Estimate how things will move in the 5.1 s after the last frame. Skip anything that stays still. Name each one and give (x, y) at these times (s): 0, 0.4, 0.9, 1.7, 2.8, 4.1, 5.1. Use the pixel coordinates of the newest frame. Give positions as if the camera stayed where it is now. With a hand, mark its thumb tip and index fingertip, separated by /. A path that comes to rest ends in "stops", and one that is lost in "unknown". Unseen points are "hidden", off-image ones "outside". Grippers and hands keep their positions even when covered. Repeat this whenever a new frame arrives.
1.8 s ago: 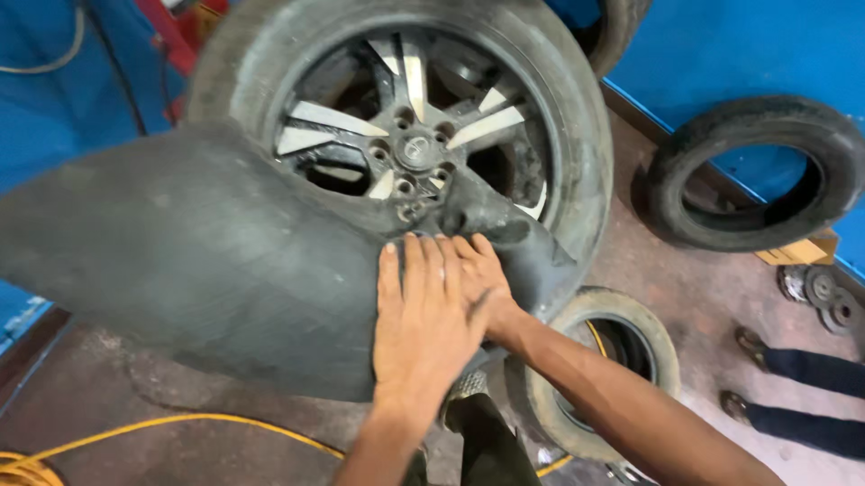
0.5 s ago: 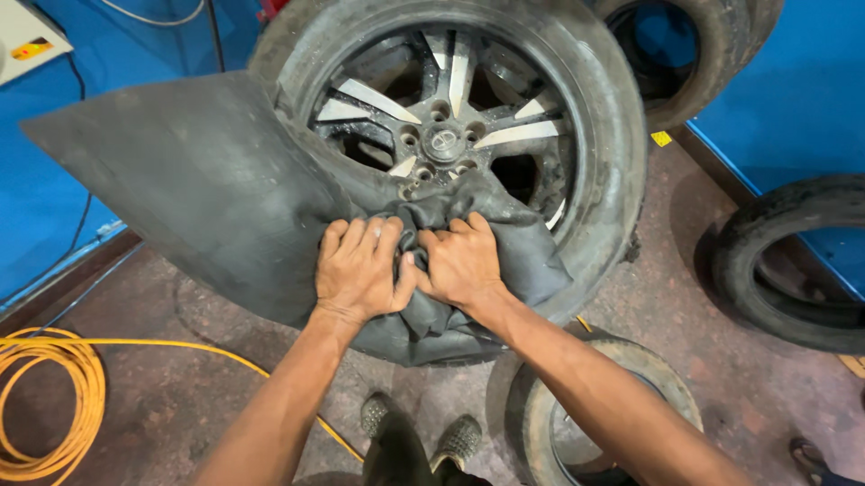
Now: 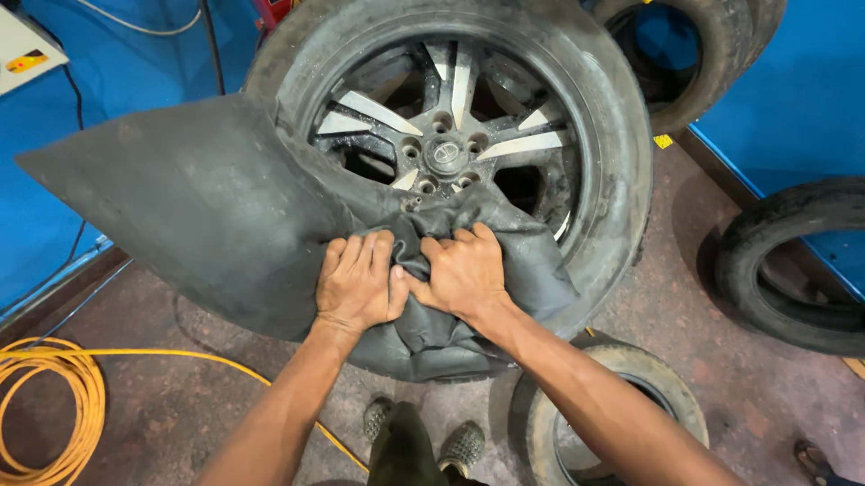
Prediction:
black rubber inner tube with blue stripe: (291, 246) (291, 243) (296, 237) (298, 234) (307, 237) (316, 233) (421, 268)
left hand: (400, 267)/(388, 234) (394, 264)/(383, 233) (401, 263)/(388, 231) (401, 255)/(389, 225) (398, 254)/(385, 223) (395, 230)/(378, 195) (431, 286)/(391, 239)
right hand: (399, 275)/(434, 262) (398, 270)/(430, 256) (402, 265)/(429, 249) (400, 256)/(430, 242) (395, 254)/(426, 240) (400, 253)/(430, 237) (432, 247)/(436, 242)

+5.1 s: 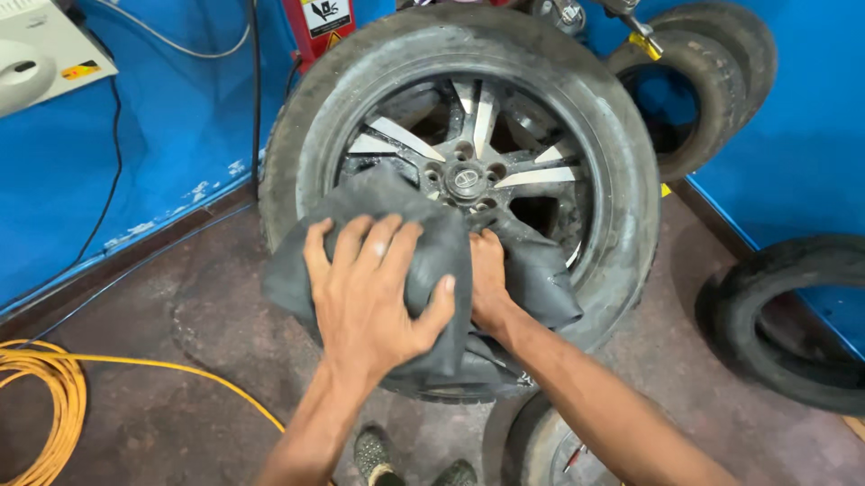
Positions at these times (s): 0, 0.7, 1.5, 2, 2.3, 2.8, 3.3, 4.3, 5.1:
black rubber inner tube with blue stripe: (432, 277) (421, 284) (436, 302) (428, 297) (430, 299) (430, 288) stops
left hand: (447, 283)/(414, 236) (426, 304)/(404, 295) (435, 324)/(409, 249) (432, 305)/(413, 281) (422, 278)/(406, 276) (418, 273)/(403, 269) (414, 269)/(403, 263) stops
right hand: (440, 264)/(444, 260) (434, 259)/(444, 251) (468, 264)/(467, 230) (433, 309)/(462, 256) (441, 287)/(474, 260) (439, 280)/(474, 264) (435, 274)/(470, 262) stops

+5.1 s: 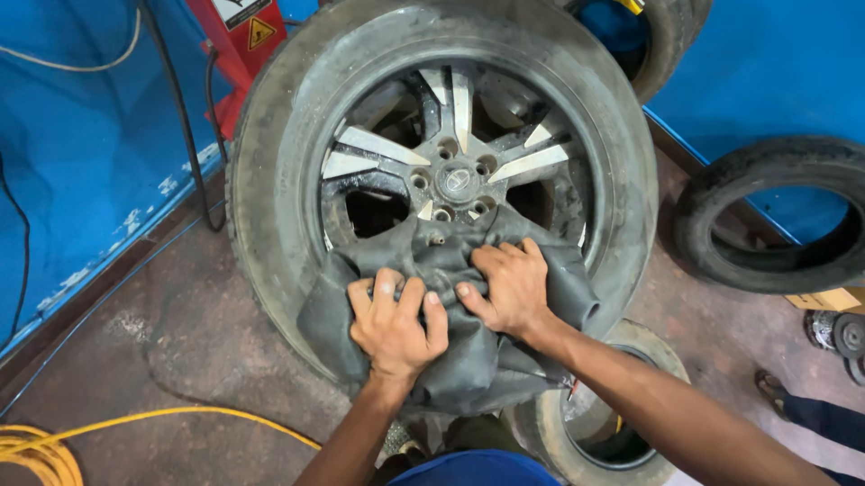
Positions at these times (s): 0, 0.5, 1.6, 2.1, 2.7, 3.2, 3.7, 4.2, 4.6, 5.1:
black rubber inner tube with blue stripe: (449, 304) (456, 318) (383, 260) (422, 277) (446, 322) (442, 330) (493, 325) (474, 319) (470, 348) (447, 359)
left hand: (432, 293)/(421, 285) (446, 298)/(426, 284) (378, 366)/(392, 316) (311, 198)/(278, 230) (460, 217)/(442, 128) (395, 275)/(368, 259) (459, 301)/(422, 279) (380, 199)/(379, 203) (461, 301)/(440, 255) (443, 289)/(421, 241)
right hand: (454, 289)/(478, 270) (476, 275)/(478, 247) (530, 313)/(553, 268) (621, 174)/(628, 181) (687, 204)/(685, 220) (703, 137)/(762, 101) outside (507, 438)/(487, 348) (511, 427)/(512, 347) (497, 428)/(483, 347)

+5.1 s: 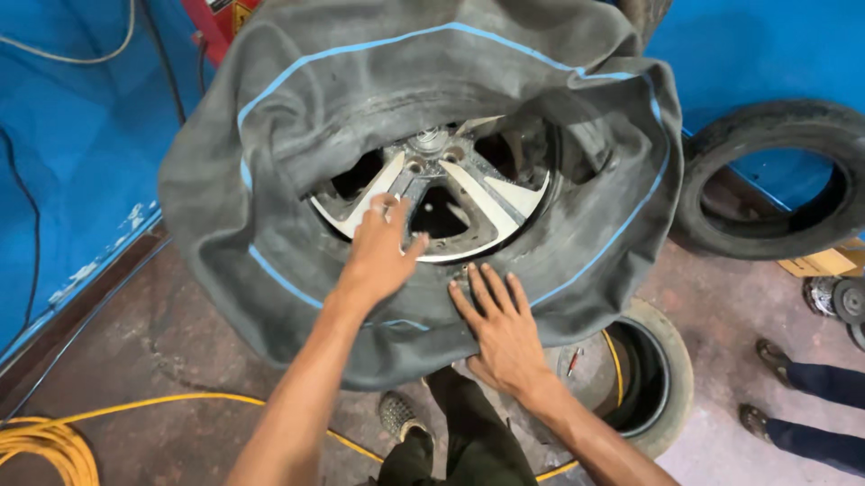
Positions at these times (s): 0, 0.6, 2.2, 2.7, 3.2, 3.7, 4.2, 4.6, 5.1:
black rubber inner tube with blue stripe: (426, 297) (422, 299) (420, 300) (413, 304) (410, 305) (411, 318) (417, 318) (422, 316) (434, 306)
left hand: (421, 240)/(400, 199) (346, 78)/(365, 89) unknown
right hand: (471, 353)/(454, 281) (443, 343)/(457, 281) (426, 317)/(440, 277) (427, 321)/(441, 288) (429, 316)/(440, 290) (428, 332)/(440, 287) (423, 330)/(439, 283) (430, 324)/(440, 277) (474, 324)/(464, 287)

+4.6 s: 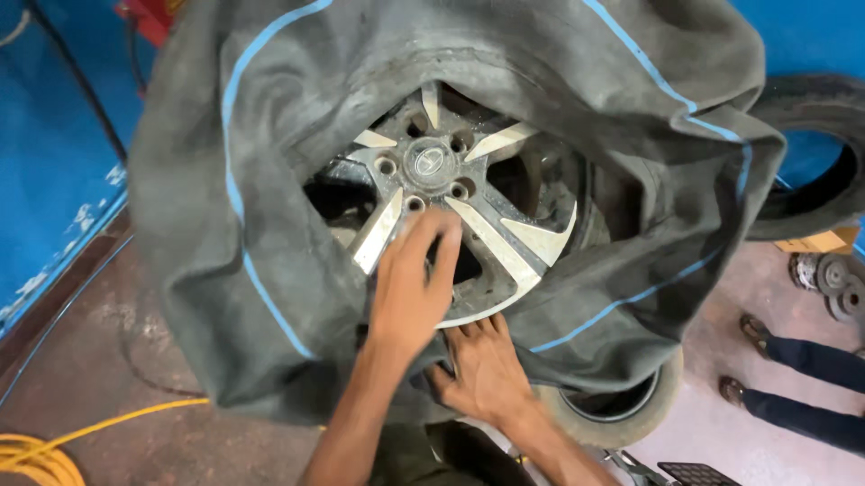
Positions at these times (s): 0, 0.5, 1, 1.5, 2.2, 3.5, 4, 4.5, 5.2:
black rubber inner tube with blue stripe: (426, 364) (439, 353) (427, 352) (424, 334) (428, 360) (435, 16) (421, 20) (277, 144) (278, 148)
large dusty car tire: hidden (396, 428) (396, 428) (396, 428) hidden hidden hidden hidden (468, 398)
left hand: (448, 240)/(449, 224) (434, 361)/(447, 343) (411, 336)/(434, 321) (398, 313)/(427, 293) (425, 329)/(447, 320) (258, 91)/(141, 53) (250, 87)/(199, 90) (138, 139)/(130, 126) (249, 351)/(292, 344)
right hand: (435, 373)/(444, 317) (487, 383)/(475, 341) (483, 397)/(473, 321) (454, 294)/(445, 287) (458, 293)/(457, 285) outside (697, 88)/(709, 93) outside (575, 296)/(564, 274)

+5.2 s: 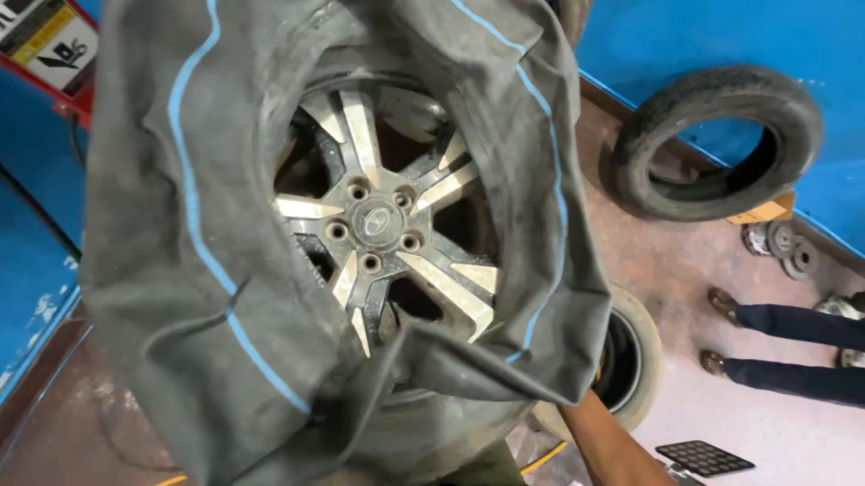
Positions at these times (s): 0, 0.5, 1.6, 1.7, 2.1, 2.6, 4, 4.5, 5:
black rubber inner tube with blue stripe: (236, 216) (238, 141) (259, 112) (254, 126) (259, 148) (264, 147) (336, 140) (398, 195) (387, 213)
large dusty car tire: (453, 432) (547, 247) (536, 251) (536, 257) (528, 264) (543, 180) (546, 215) (552, 194) (547, 179)
left hand: (235, 423)/(278, 405) (390, 345)/(280, 285) (477, 157)/(452, 171) (457, 158)/(443, 186) (511, 184)/(532, 205) (408, 269)/(431, 272) (195, 351)/(157, 346) (300, 99)/(300, 105) (168, 153)/(214, 157)
right hand: (541, 312)/(528, 292) (576, 295)/(541, 286) (570, 293)/(525, 293) (570, 294)/(523, 297) (573, 303)/(525, 304) (562, 266)/(530, 272) (422, 84)/(423, 30) (450, 256)/(450, 237) (454, 267)/(439, 228)

